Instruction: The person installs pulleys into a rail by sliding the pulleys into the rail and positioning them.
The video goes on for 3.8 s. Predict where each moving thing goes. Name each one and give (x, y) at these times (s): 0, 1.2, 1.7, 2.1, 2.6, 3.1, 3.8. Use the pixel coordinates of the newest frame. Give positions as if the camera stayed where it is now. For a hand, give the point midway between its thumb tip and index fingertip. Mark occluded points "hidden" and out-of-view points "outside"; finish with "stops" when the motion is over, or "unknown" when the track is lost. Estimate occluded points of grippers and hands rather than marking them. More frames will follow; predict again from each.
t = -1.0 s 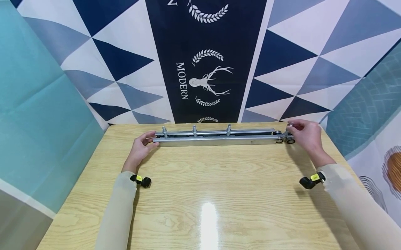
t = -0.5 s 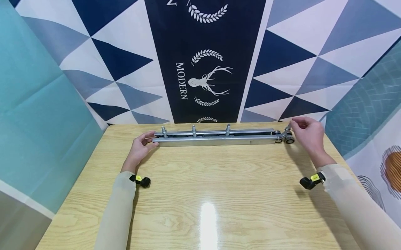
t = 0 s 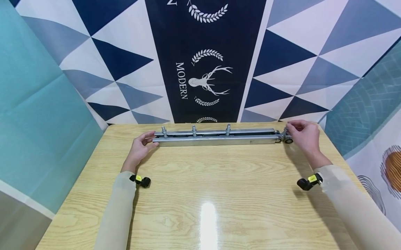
metal pulley with wheels and bolt: (286, 136) (283, 135) (275, 134) (266, 133) (263, 133) (261, 133) (259, 133)
right hand: (294, 123) (293, 122) (284, 123) (275, 124) (271, 125) (269, 125) (268, 125)

